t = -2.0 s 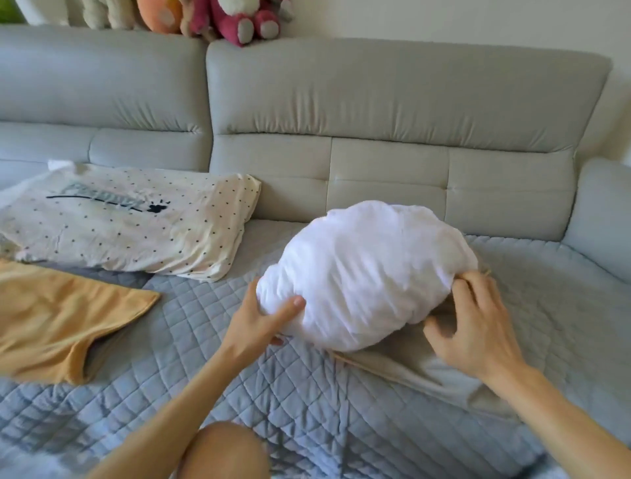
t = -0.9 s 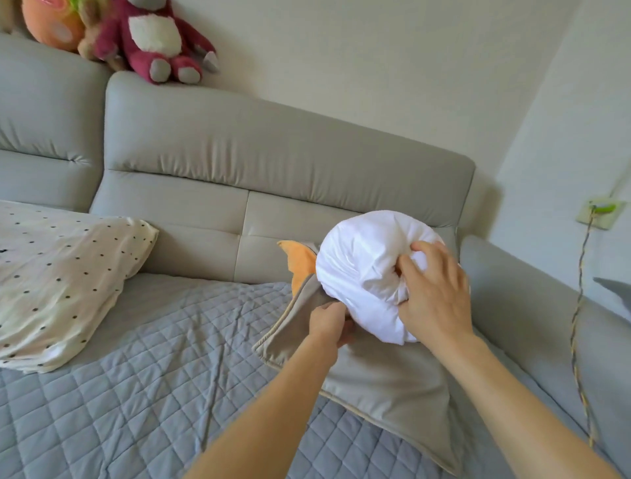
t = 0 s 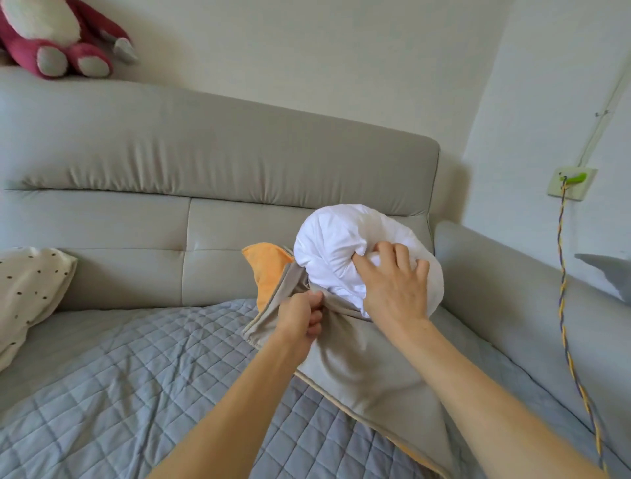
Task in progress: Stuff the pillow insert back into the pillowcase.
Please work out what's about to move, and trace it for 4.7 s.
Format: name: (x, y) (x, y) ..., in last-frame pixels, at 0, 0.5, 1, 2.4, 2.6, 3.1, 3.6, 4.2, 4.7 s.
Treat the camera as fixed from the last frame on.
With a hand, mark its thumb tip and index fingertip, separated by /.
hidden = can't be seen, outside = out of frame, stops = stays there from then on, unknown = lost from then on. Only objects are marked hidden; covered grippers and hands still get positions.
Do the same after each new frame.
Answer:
white pillow insert: (363, 257) (323, 263) (242, 322) (208, 390) (174, 440) (290, 398) (180, 403) (212, 363) (228, 406)
gray-beige and orange pillowcase: (357, 360) (335, 388) (282, 474) outside outside outside outside outside outside
left hand: (318, 298)/(311, 300) (284, 314)/(278, 323) (193, 371)/(187, 382) (136, 414)/(103, 463) (135, 441)/(113, 470) (153, 419)/(121, 473) (122, 390)/(105, 434) (127, 390)/(100, 437) (225, 370)/(243, 292)
right hand: (377, 302)/(363, 255) (335, 290)/(314, 247) (205, 363)/(182, 317) (167, 472)/outside (94, 352)/(85, 327) (176, 394)/(178, 397) (196, 444)/(186, 367) (201, 429)/(199, 379) (294, 454)/(290, 441)

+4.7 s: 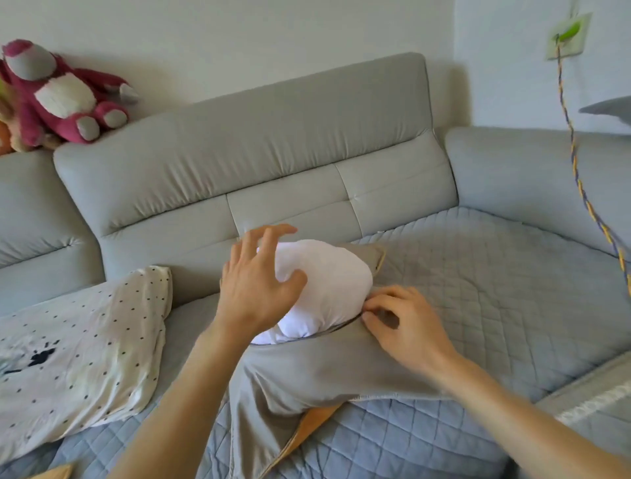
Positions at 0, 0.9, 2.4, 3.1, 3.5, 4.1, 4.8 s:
white pillow insert: (311, 291) (305, 328) (306, 369) (310, 366) (295, 340) (294, 366) (314, 339)
gray-beige and orange pillowcase: (315, 367) (340, 377) (312, 455) (302, 452) (292, 399) (305, 428) (313, 365)
left hand: (301, 272)/(294, 227) (337, 277)/(306, 259) (251, 329)/(250, 329) (252, 303)/(245, 323) (195, 332)/(192, 328) (220, 326)/(235, 307) (294, 327)/(304, 314)
right hand: (362, 314)/(357, 310) (364, 337)/(365, 346) (260, 405)/(262, 339) (258, 396)/(256, 330) (218, 386)/(216, 330) (326, 385)/(314, 341) (304, 325)/(308, 316)

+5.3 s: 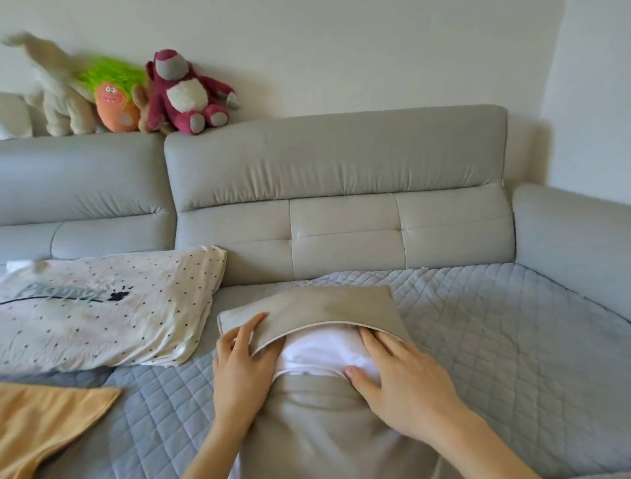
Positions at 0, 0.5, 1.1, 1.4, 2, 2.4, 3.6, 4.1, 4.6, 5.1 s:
white pillow insert: (323, 354) (326, 346) (354, 289) (353, 333) (315, 328) (330, 376) (294, 389) (297, 354) (302, 386) (298, 350)
gray-beige and orange pillowcase: (325, 395) (326, 409) (338, 347) (342, 371) (362, 368) (339, 398) (339, 392) (334, 386) (326, 387) (331, 373)
left hand: (280, 339)/(269, 312) (265, 369)/(230, 359) (302, 269)/(289, 250) (351, 312)/(338, 283) (295, 262)/(297, 268) (345, 348)/(344, 324) (337, 264)/(325, 275) (297, 289)/(309, 281) (288, 281)/(286, 283) (312, 288)/(307, 273)
right hand: (349, 360)/(356, 318) (375, 345)/(385, 324) (385, 331)/(427, 336) (397, 293)/(418, 306) (398, 340)/(427, 329) (398, 326)/(415, 344) (332, 349)/(337, 349) (320, 306)/(335, 300) (299, 348)/(296, 341) (325, 280)/(323, 287)

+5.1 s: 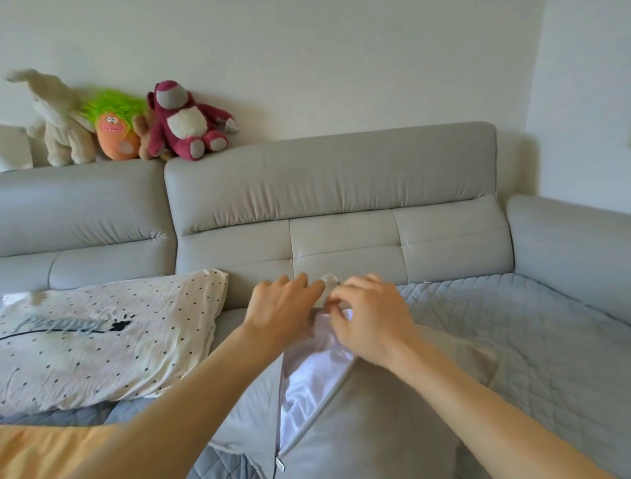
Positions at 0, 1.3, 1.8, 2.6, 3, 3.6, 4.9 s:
white pillow insert: (311, 377) (317, 362) (324, 368) (317, 367) (300, 335) (301, 338) (332, 336)
gray-beige and orange pillowcase: (345, 400) (345, 371) (352, 366) (348, 374) (340, 337) (341, 340) (344, 385)
left hand: (321, 311)/(314, 297) (337, 259)/(335, 261) (338, 283)/(340, 281) (330, 268)/(338, 260) (325, 263)/(333, 264) (319, 253)/(326, 255) (291, 361)/(271, 339)
right hand: (334, 304)/(332, 311) (326, 305)/(328, 299) (326, 299)/(327, 301) (329, 309)/(324, 295) (327, 281)/(318, 281) (319, 301)/(327, 286) (332, 352)/(366, 372)

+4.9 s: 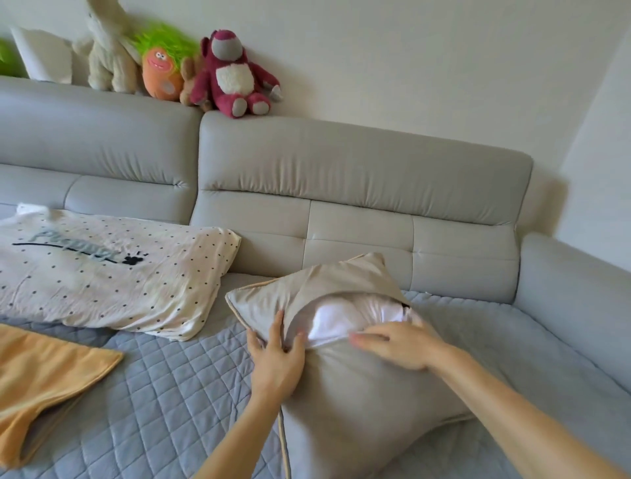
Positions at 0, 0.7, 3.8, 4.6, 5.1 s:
white pillow insert: (347, 318) (384, 328) (366, 330) (361, 318) (378, 325)
gray-beige and orange pillowcase: (350, 365) (375, 401) (348, 334) (353, 370) (368, 377)
left hand: (303, 332)/(285, 308) (331, 341)/(325, 312) (297, 279)/(307, 273) (300, 303)/(305, 291) (349, 318)/(345, 329)
right hand: (349, 332)/(372, 359) (445, 391)/(452, 399) (333, 320)/(311, 328) (408, 336)/(398, 325) (427, 363)/(446, 381)

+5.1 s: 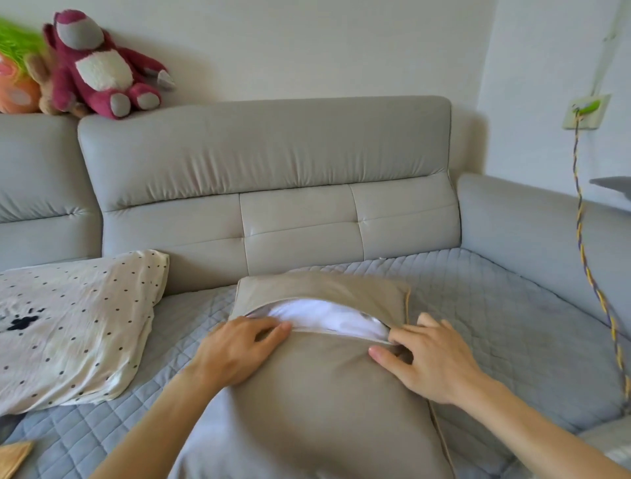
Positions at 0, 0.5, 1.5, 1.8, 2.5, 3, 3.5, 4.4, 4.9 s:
white pillow insert: (320, 319) (314, 298) (319, 335) (318, 329) (316, 335) (302, 359) (331, 302) (311, 371) (302, 390)
gray-beige and orange pillowcase: (320, 380) (316, 382) (323, 414) (323, 405) (325, 411) (328, 428) (319, 375) (331, 388) (335, 394)
left hand: (286, 321)/(288, 331) (279, 322)/(288, 312) (260, 350)/(256, 363) (301, 345)/(300, 337) (288, 354)/(286, 324) (320, 406)/(289, 416) (276, 303)/(283, 301) (289, 362)/(286, 323) (295, 298)/(297, 275)
right hand: (376, 348)/(403, 355) (328, 337)/(323, 311) (378, 347)/(394, 362) (351, 347)/(340, 318) (348, 355)/(339, 329) (332, 335)/(351, 356) (369, 278)/(381, 282) (323, 334)/(350, 278) (339, 337)/(328, 301)

